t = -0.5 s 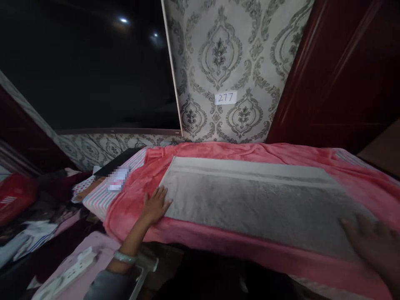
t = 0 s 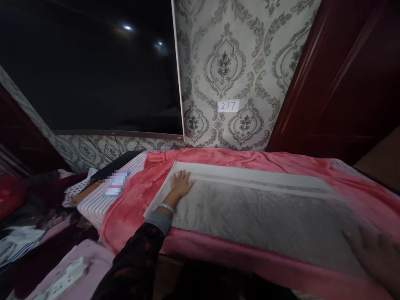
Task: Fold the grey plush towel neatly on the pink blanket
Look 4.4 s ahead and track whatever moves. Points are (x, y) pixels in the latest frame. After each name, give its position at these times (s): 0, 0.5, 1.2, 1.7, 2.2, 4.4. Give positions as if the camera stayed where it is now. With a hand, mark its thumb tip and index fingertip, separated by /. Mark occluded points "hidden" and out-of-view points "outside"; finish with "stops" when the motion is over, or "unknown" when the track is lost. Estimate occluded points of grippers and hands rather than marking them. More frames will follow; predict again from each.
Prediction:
grey plush towel: (250, 208) (250, 208) (250, 208) (250, 208) (250, 208) (253, 192)
left hand: (194, 181)/(191, 173) (187, 176)/(183, 171) (187, 174)/(182, 170) (186, 174)/(182, 169) (202, 175)/(201, 170) (177, 167)/(171, 169)

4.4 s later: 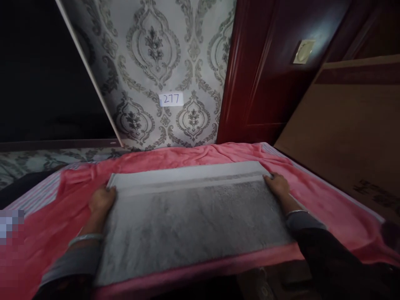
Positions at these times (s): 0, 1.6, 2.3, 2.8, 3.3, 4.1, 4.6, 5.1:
grey plush towel: (195, 215) (203, 214) (204, 222) (237, 208) (237, 205) (231, 207) stops
left hand: (115, 187)/(108, 191) (109, 194)/(109, 197) (119, 201)/(127, 189) (204, 201)/(206, 190) (210, 194)/(212, 185) (177, 233)/(176, 214) (174, 235)/(177, 218) (172, 236)/(177, 222)

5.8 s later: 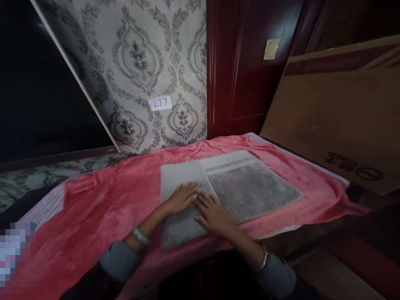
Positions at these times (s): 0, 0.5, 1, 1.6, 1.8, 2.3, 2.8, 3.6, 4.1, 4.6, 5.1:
left hand: (196, 196)/(200, 187) (200, 174)/(202, 167) (198, 171)/(196, 164) (184, 182)/(186, 174) unknown
right hand: (193, 218)/(191, 201) (194, 219)/(190, 201) (196, 217)/(192, 201) (175, 240)/(166, 222) (175, 240)/(166, 222) (176, 239)/(167, 222) (193, 219)/(192, 201) (201, 211)/(198, 197) (188, 215)/(186, 199) (202, 198)/(202, 184) (191, 193)/(190, 180)

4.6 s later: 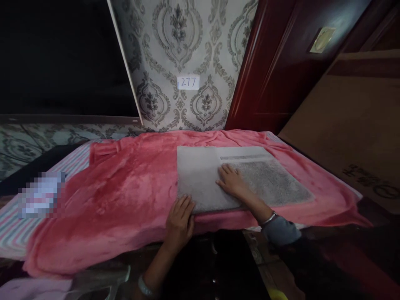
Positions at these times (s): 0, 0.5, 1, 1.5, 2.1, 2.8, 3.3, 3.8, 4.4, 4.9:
grey plush towel: (235, 177) (235, 177) (235, 177) (235, 177) (225, 175) (231, 176) (221, 176) (221, 177) (220, 175) (218, 174)
left hand: (189, 214)/(196, 203) (188, 213)/(195, 202) (189, 212)/(195, 202) (189, 211)/(196, 200) (191, 210)/(195, 198) (187, 172)/(189, 168) (184, 176)/(186, 173) (198, 165)/(196, 163) (205, 158)/(207, 152) (202, 161)/(206, 155)
right hand: (215, 180)/(216, 168) (205, 174)/(204, 163) (207, 186)/(206, 172) (231, 189)/(230, 178) (301, 188)/(304, 182) (297, 171)/(293, 175) (224, 177)/(217, 173) (223, 197)/(210, 183) (219, 199)/(206, 185) (216, 201)/(207, 189)

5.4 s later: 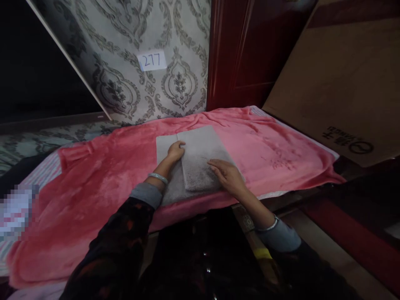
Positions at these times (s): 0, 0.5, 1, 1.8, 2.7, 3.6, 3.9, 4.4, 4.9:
left hand: (182, 151)/(184, 144) (182, 151)/(185, 144) (197, 151)/(198, 143) (190, 137)/(185, 131) (202, 143)/(201, 135) (220, 149)/(221, 139) (214, 138)/(213, 131) (220, 145)/(220, 135) (228, 166)/(232, 156)
right hand: (211, 167)/(205, 164) (202, 186)/(193, 185) (187, 187)/(181, 176) (186, 192)/(177, 177) (201, 191)/(192, 178) (214, 182)/(207, 169) (214, 183)/(208, 169) (218, 180)/(211, 171) (227, 185)/(220, 176)

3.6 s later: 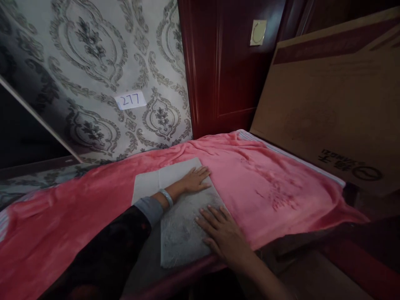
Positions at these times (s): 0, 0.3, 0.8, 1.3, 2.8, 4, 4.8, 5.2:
left hand: (210, 187)/(211, 173) (204, 171)/(203, 162) (209, 181)/(209, 169) (221, 211)/(224, 195) (178, 262)/(177, 234) (174, 188)/(172, 177) (170, 238)/(174, 217) (171, 275)/(178, 253)
right hand: (204, 239)/(194, 220) (205, 240)/(194, 220) (208, 238)/(199, 224) (221, 244)/(211, 231) (209, 224)/(205, 207) (175, 266)/(160, 248) (197, 260)/(185, 249) (232, 245)/(227, 223)

